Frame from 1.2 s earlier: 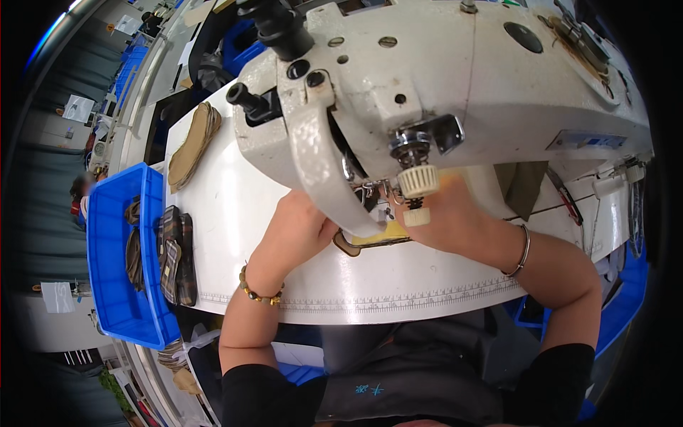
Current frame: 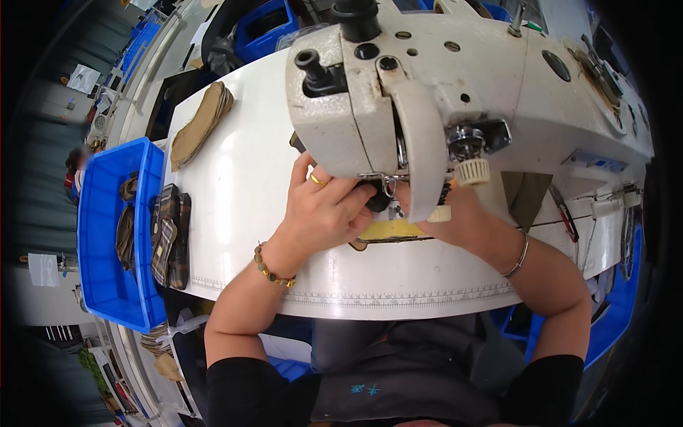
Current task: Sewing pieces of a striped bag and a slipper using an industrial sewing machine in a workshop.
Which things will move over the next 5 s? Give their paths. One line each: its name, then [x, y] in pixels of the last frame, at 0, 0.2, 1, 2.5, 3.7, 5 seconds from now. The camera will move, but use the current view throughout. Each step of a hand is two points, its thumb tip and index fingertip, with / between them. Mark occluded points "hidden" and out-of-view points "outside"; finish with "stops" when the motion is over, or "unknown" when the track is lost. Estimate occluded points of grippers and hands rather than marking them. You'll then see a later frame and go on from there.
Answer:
left hand: [354, 208]/[366, 193] [355, 205]/[363, 193] [363, 196]/[368, 184] [365, 211]/[378, 197] [355, 215]/[367, 201] [340, 195]/[368, 179]
right hand: [408, 213]/[417, 204] [397, 203]/[400, 198] [399, 193]/[403, 190] [408, 224]/[399, 212] [404, 221]/[409, 212] [390, 228]/[398, 227]

